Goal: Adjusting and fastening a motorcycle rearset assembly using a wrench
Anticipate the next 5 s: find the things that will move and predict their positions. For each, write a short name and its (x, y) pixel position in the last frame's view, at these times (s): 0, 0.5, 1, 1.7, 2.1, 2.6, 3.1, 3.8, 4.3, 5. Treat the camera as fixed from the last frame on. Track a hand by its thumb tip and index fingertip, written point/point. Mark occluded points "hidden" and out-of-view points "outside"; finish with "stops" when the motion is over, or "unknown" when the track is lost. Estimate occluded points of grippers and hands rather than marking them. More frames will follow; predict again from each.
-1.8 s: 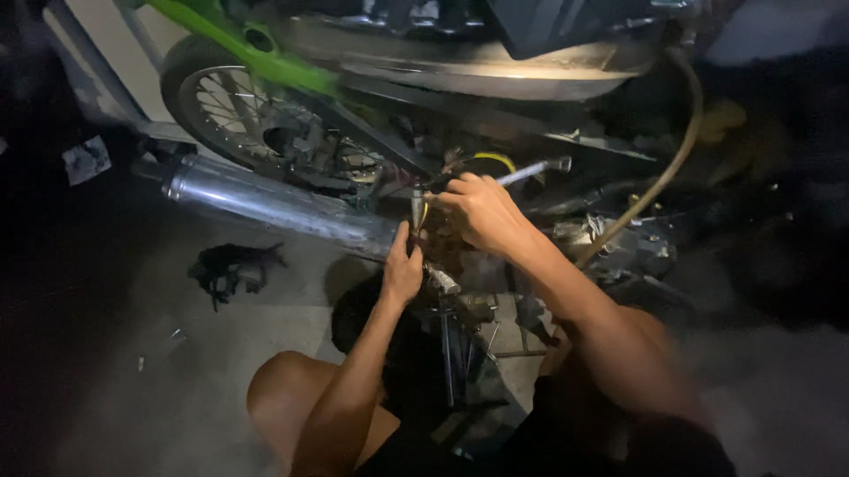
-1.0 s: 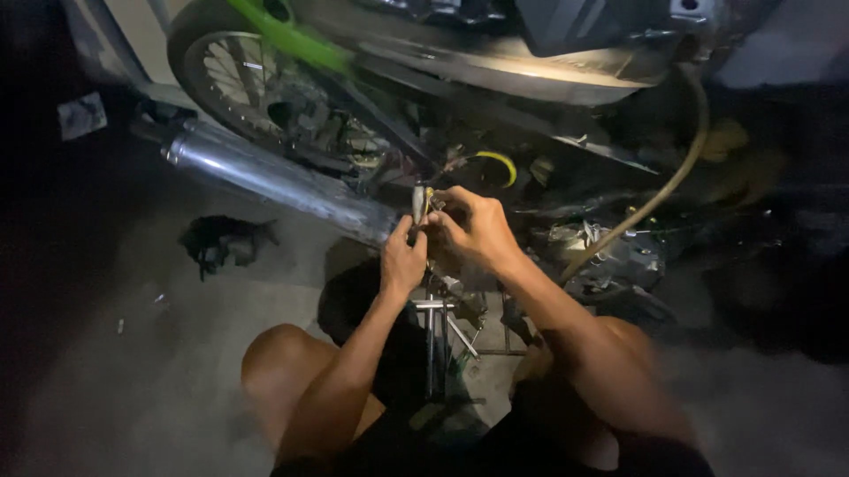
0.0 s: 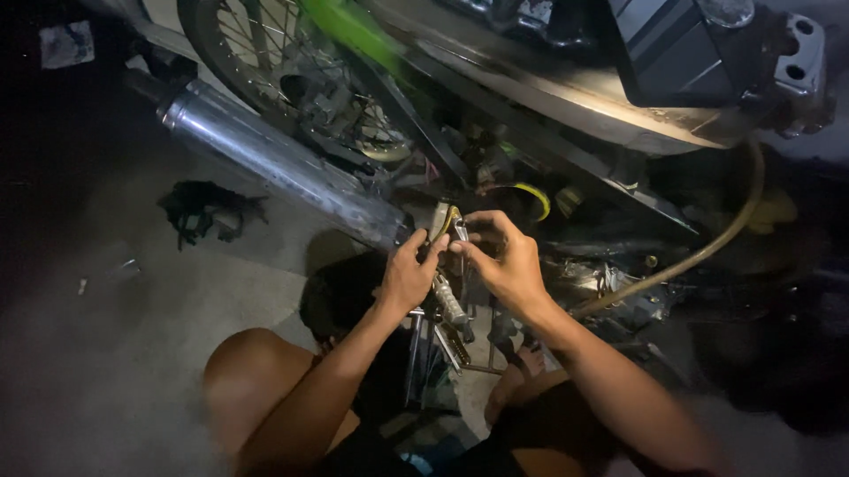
silver ring wrench: (463, 246) (545, 229) (471, 244) (542, 216) (465, 250) (474, 243) (476, 258) (465, 244) (511, 258) (481, 254)
left hand: (446, 241)/(433, 252) (445, 245)/(434, 244) (447, 241)/(432, 253) (436, 254)/(425, 233) (448, 245)/(435, 254) (438, 252)/(432, 254) (447, 247)/(435, 255) (452, 249)/(439, 259) stops
right hand: (456, 247)/(468, 220) (466, 235)/(465, 227) (461, 251)/(477, 217) (467, 232)/(467, 234) (454, 254)/(467, 233) (455, 242)/(464, 235) (474, 245)/(482, 238) (462, 245)/(470, 239) (469, 236)/(467, 227) (474, 244)/(478, 222)

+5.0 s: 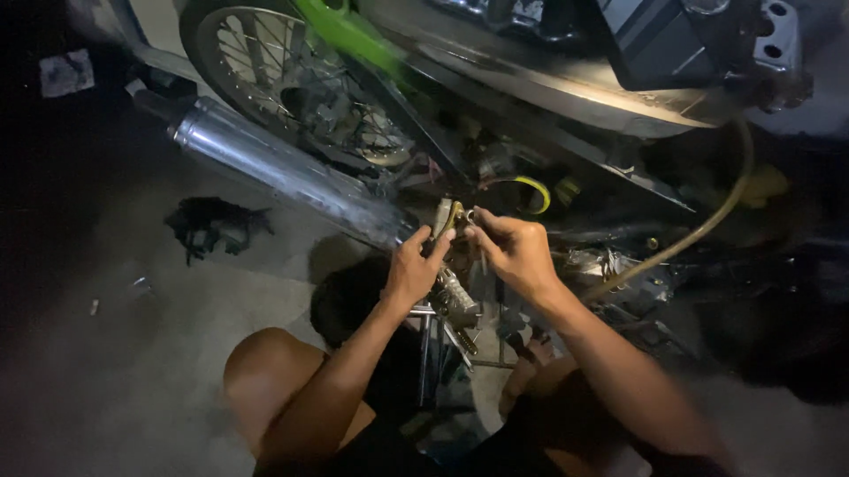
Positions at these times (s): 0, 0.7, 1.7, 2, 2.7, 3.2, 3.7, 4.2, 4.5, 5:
silver ring wrench: (478, 242) (505, 241) (538, 241) (542, 202) (470, 231) (546, 212) (493, 222) (469, 227) (544, 210) (478, 227)
left hand: (452, 235)/(438, 247) (446, 241)/(434, 234) (444, 248)/(429, 227) (445, 242)/(438, 235) (448, 243)/(439, 245) (439, 254)/(431, 228) (449, 246)/(436, 229) (446, 249)/(439, 235) (435, 255)/(433, 226) (453, 246)/(441, 244)

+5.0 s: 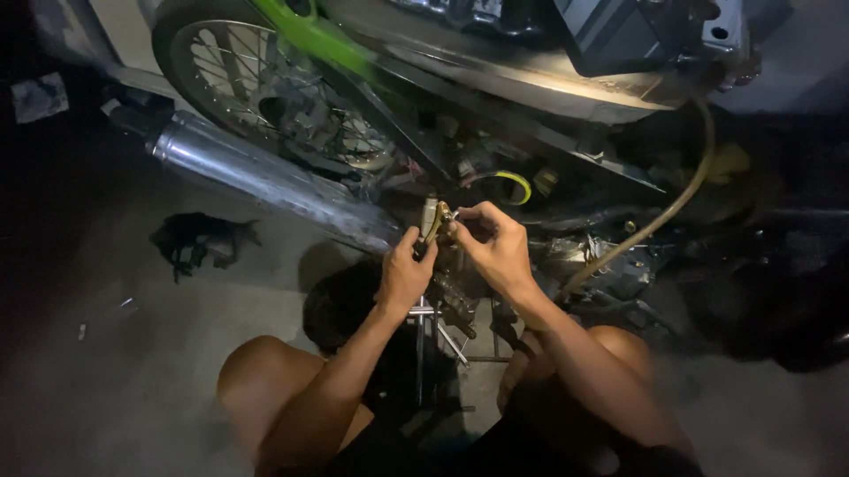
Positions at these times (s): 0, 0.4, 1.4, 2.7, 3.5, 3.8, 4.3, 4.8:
silver ring wrench: (458, 223) (463, 224) (460, 225) (520, 194) (528, 199) (485, 219) (469, 226) (476, 236)
right hand: (454, 229)/(460, 217) (445, 226)/(456, 223) (444, 229)/(453, 220) (460, 215)/(461, 220) (460, 219)/(456, 223) (471, 218)/(476, 205) (446, 222)/(459, 224) (459, 234)/(472, 243)

